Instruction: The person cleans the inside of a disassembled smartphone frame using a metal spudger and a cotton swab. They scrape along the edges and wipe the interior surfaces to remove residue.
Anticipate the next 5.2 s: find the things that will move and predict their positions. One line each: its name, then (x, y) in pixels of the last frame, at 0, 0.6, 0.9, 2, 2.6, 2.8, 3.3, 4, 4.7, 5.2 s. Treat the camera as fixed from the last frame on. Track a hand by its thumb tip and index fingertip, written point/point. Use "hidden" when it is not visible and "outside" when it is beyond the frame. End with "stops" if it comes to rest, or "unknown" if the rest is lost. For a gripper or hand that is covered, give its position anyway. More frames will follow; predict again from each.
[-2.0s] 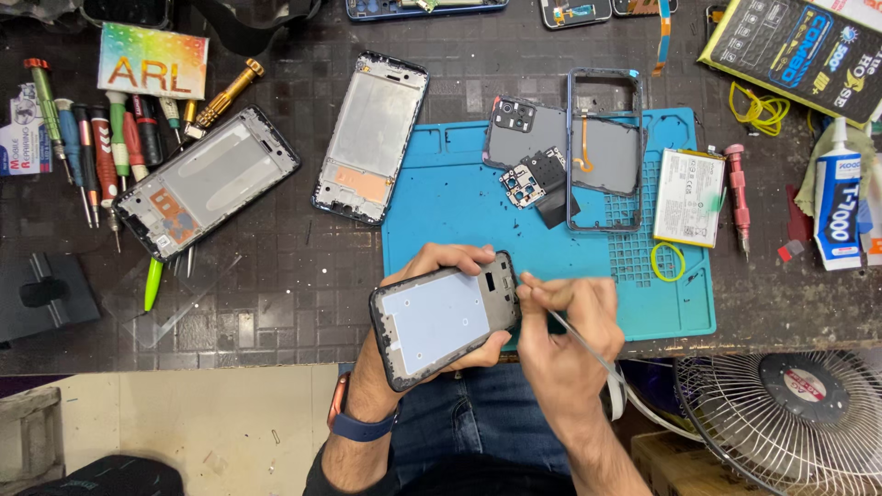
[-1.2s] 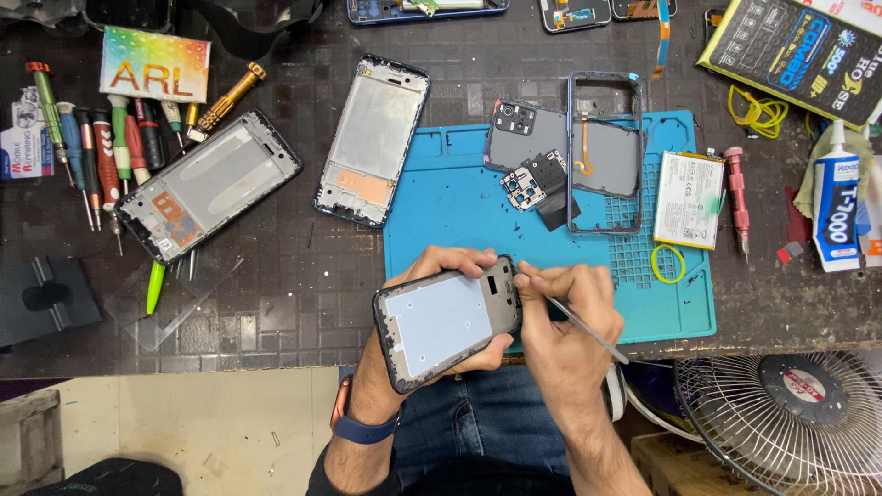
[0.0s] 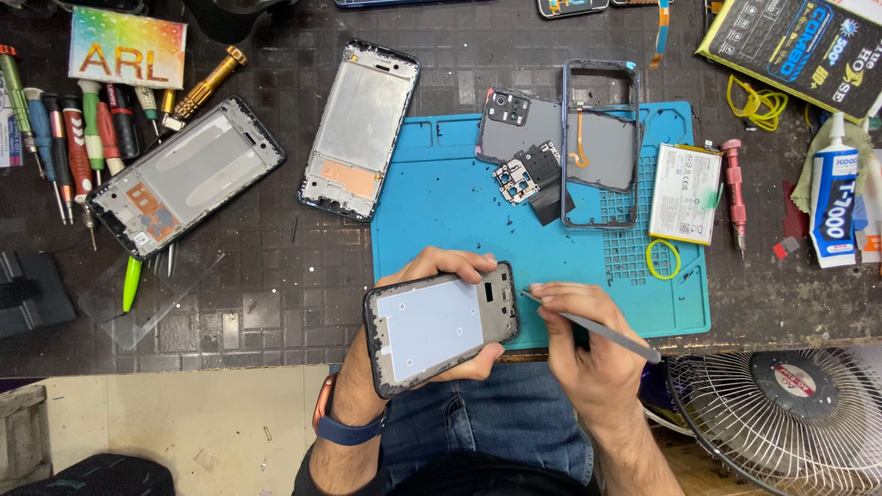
phone frame with pale blue panel: (441, 328) (441, 326) (442, 326) (444, 329) (415, 316) (395, 336) (406, 278) (424, 258) (447, 277) (446, 274)
metal tweezers (spudger): (595, 327) (585, 328) (592, 325) (595, 334) (646, 347) (643, 352) (645, 355) (647, 353) (605, 389) (581, 386)
left hand: (501, 357)/(474, 279) (503, 357)/(476, 279) (501, 356)/(475, 281) (508, 360)/(477, 283) (494, 353)/(444, 261) (486, 350)/(405, 285) (463, 290)/(390, 261) (393, 324)/(431, 247) (447, 261)/(415, 256) (446, 258)/(416, 260)
right hand: (543, 304)/(551, 298) (534, 294)/(540, 290) (537, 298)/(543, 295) (543, 322)/(546, 318) (579, 346)/(596, 336) (579, 349)/(596, 339) (579, 346)/(596, 338) (582, 346)/(598, 337) (546, 357)/(563, 350) (530, 347)/(541, 345)

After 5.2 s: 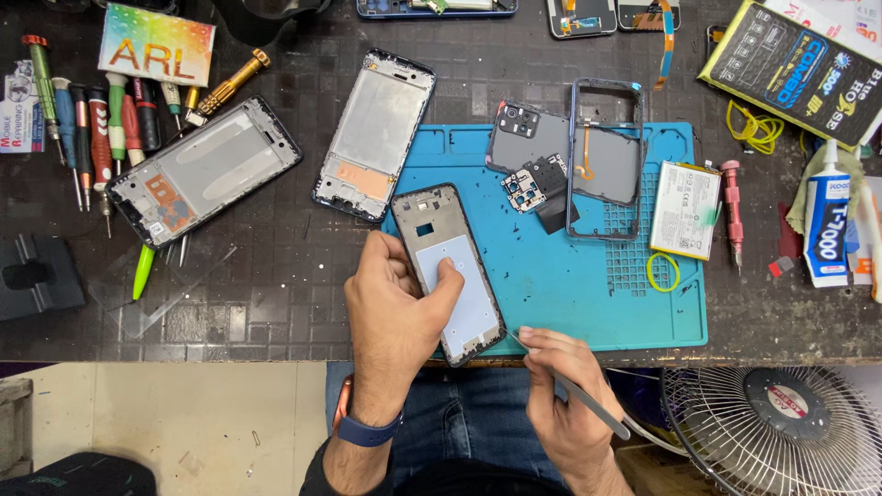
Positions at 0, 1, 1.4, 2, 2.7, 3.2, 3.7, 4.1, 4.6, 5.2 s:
phone frame with pale blue panel: (448, 274) (448, 273) (448, 273) (442, 269) (437, 296) (443, 289) (436, 286) (429, 281) (424, 269) (430, 308)
metal tweezers (spudger): (576, 390) (563, 429) (575, 400) (536, 310) (538, 278) (521, 275) (517, 268) (517, 263) (531, 289) (539, 259)
left hand: (448, 259)/(418, 260) (448, 259)/(421, 260) (448, 259)/(418, 257) (449, 271)/(412, 271) (450, 308)/(402, 301) (459, 306)/(416, 300) (455, 300)/(412, 292) (448, 293)/(401, 281) (443, 281)/(395, 264) (454, 311)/(409, 311)
right hand: (526, 351)/(538, 347) (526, 357)/(528, 360) (526, 346)/(530, 346) (520, 342)/(535, 314) (513, 303)/(526, 296) (512, 297)/(526, 300) (510, 290)/(522, 287) (511, 291)/(523, 291) (520, 320)/(533, 311) (516, 283)/(524, 286)

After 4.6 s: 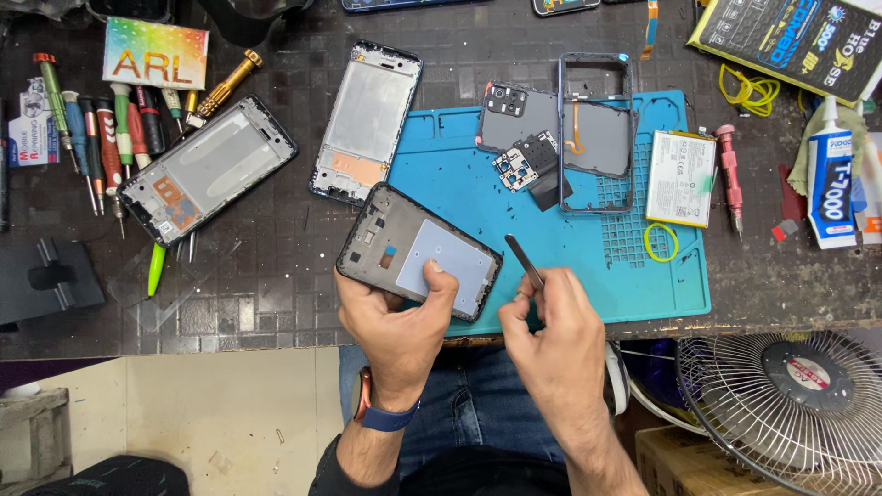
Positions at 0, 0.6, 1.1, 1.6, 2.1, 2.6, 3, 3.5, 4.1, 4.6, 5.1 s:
phone frame with pale blue panel: (420, 252) (429, 290) (441, 306) (431, 274) (425, 248) (432, 243) (431, 243) (424, 250) stops
metal tweezers (spudger): (528, 267) (534, 238) (524, 226) (508, 213) (550, 232) (565, 251) (518, 240) (560, 241) (592, 316) (579, 323) (581, 328)
left hand: (440, 263)/(392, 249) (452, 292)/(408, 294) (468, 307)/(422, 296) (470, 283)/(448, 275) (462, 267)/(433, 250) (468, 260)/(424, 232) (470, 262)/(425, 234) (453, 259)/(419, 233) (458, 264)/(444, 252) (463, 260)/(448, 253) (461, 259)/(436, 241)
right hand: (519, 299)/(531, 289) (513, 263)/(522, 266) (506, 258)/(519, 256) (498, 254)/(512, 256) (530, 272)/(529, 278) (561, 275)/(554, 293) (518, 266)/(530, 262) (543, 267)/(542, 264) (553, 299)/(560, 288) (540, 295)/(550, 290) (539, 300)/(553, 294)

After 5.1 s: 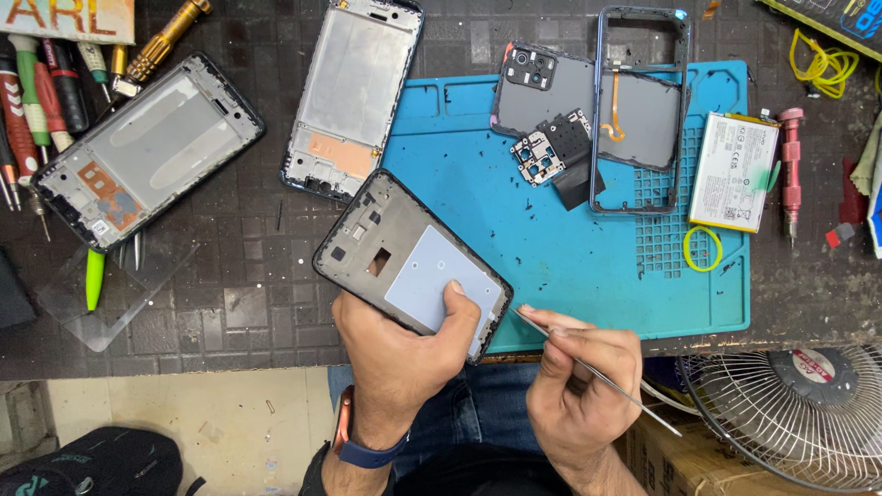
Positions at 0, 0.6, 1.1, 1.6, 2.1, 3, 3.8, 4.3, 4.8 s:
phone frame with pale blue panel: (413, 265) (412, 266) (410, 264) (412, 265) (411, 269) (417, 277) (417, 285) stops
metal tweezers (spudger): (597, 372) (593, 375) (574, 388) (588, 379) (542, 310) (518, 329) (513, 323) (518, 314) (515, 321)
left hand: (458, 285)/(428, 262) (456, 283)/(423, 258) (455, 281)/(433, 266) (454, 281)/(421, 256) (455, 286)/(425, 262) (464, 294)/(440, 282) (466, 299)/(445, 289) stops
right hand: (549, 333)/(565, 328) (547, 336)/(567, 331) (532, 337)/(551, 337) (543, 332)/(565, 333) (527, 315)/(531, 296) (518, 311)/(519, 299) (515, 310)/(518, 296) stops

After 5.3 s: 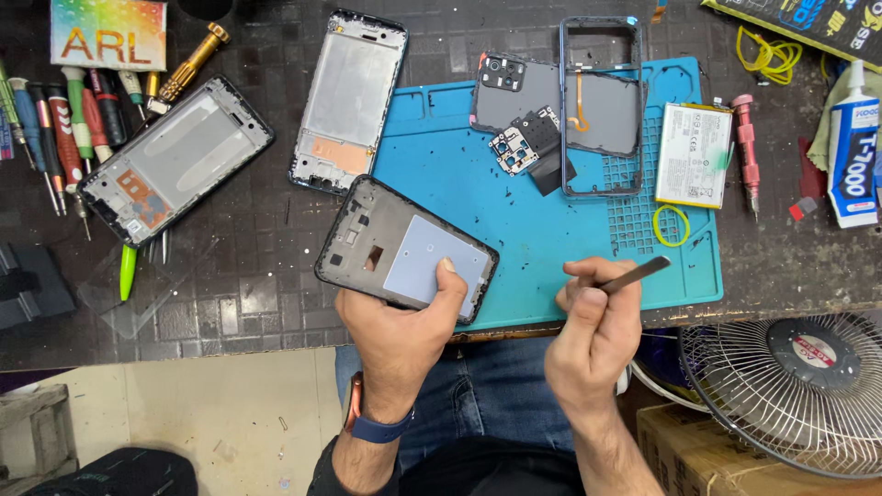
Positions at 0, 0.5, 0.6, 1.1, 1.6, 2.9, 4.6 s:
phone frame with pale blue panel: (407, 251) (398, 247) (397, 250) (387, 277) (394, 270) (401, 264) (429, 274)
metal tweezers (spudger): (623, 281) (504, 306) (514, 308) (565, 369) (747, 322) hidden hidden
green cloth: (827, 127) (827, 127) (827, 127) (827, 127) (827, 127) outside outside
left hand: (449, 264)/(424, 254) (437, 257)/(403, 237) (431, 261)/(397, 233) (407, 292)/(377, 230) (410, 286)/(380, 228) (428, 275)/(400, 230) (432, 262)/(427, 238)
right hand: (588, 277)/(572, 267) (503, 302)/(492, 268) (510, 296)/(499, 276) (472, 348)/(479, 353) (661, 313)/(635, 315) outside outside

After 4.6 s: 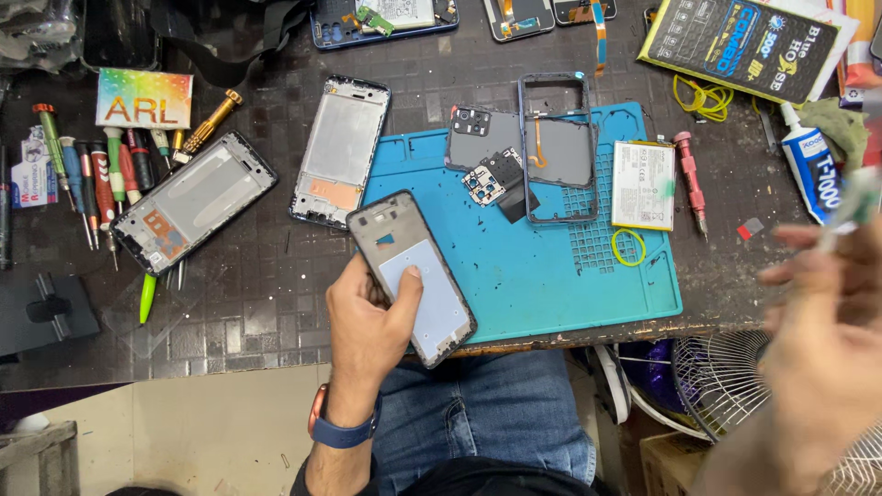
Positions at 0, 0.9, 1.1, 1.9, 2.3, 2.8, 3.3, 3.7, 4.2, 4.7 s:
phone frame with pale blue panel: (412, 280) (424, 280) (424, 280) (426, 275) stops
white and orange cleaning brush: (849, 214) (485, 324) (485, 317) (476, 298) (486, 320) (473, 290) (469, 276) (480, 310) (466, 271) (454, 236)
left hand: (414, 268)/(410, 249) (421, 261)/(416, 251) (422, 259)/(415, 251) (423, 257)/(418, 248) (422, 254)/(414, 249) (426, 255)/(418, 256) stops
right hand: (828, 244)/outside (504, 360)/(480, 312) (505, 359)/(484, 313) (512, 357)/(480, 301) (507, 359)/(484, 311) (497, 326)/(470, 278) (496, 320)/(472, 277) (500, 347)/(478, 302) (489, 312)/(467, 268) (480, 284)/(459, 235)

